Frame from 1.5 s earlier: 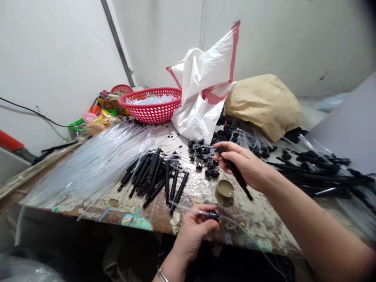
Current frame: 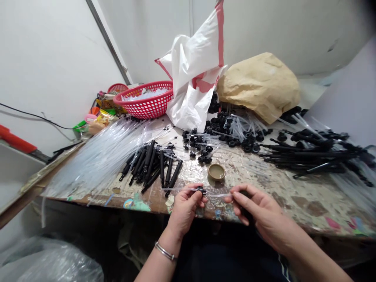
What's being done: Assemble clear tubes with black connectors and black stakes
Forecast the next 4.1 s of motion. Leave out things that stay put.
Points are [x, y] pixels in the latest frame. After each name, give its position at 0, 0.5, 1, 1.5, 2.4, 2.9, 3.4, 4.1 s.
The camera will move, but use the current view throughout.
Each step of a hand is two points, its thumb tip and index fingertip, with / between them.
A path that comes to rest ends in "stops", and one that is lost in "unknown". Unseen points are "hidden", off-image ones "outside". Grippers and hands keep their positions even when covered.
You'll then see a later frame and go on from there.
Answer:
clear tube with black connector: [201, 192] [200, 191] [201, 193] [198, 192] [197, 192] outside hidden hidden
black plastic stake: [245, 207] [237, 200] [232, 195] [226, 194] [221, 216] hidden hidden hidden
right hand: [234, 192]/[230, 192] [226, 193]/[221, 193] [217, 193]/[218, 194] [208, 192]/[213, 195] [214, 218]/[212, 215] outside/[357, 132] unknown

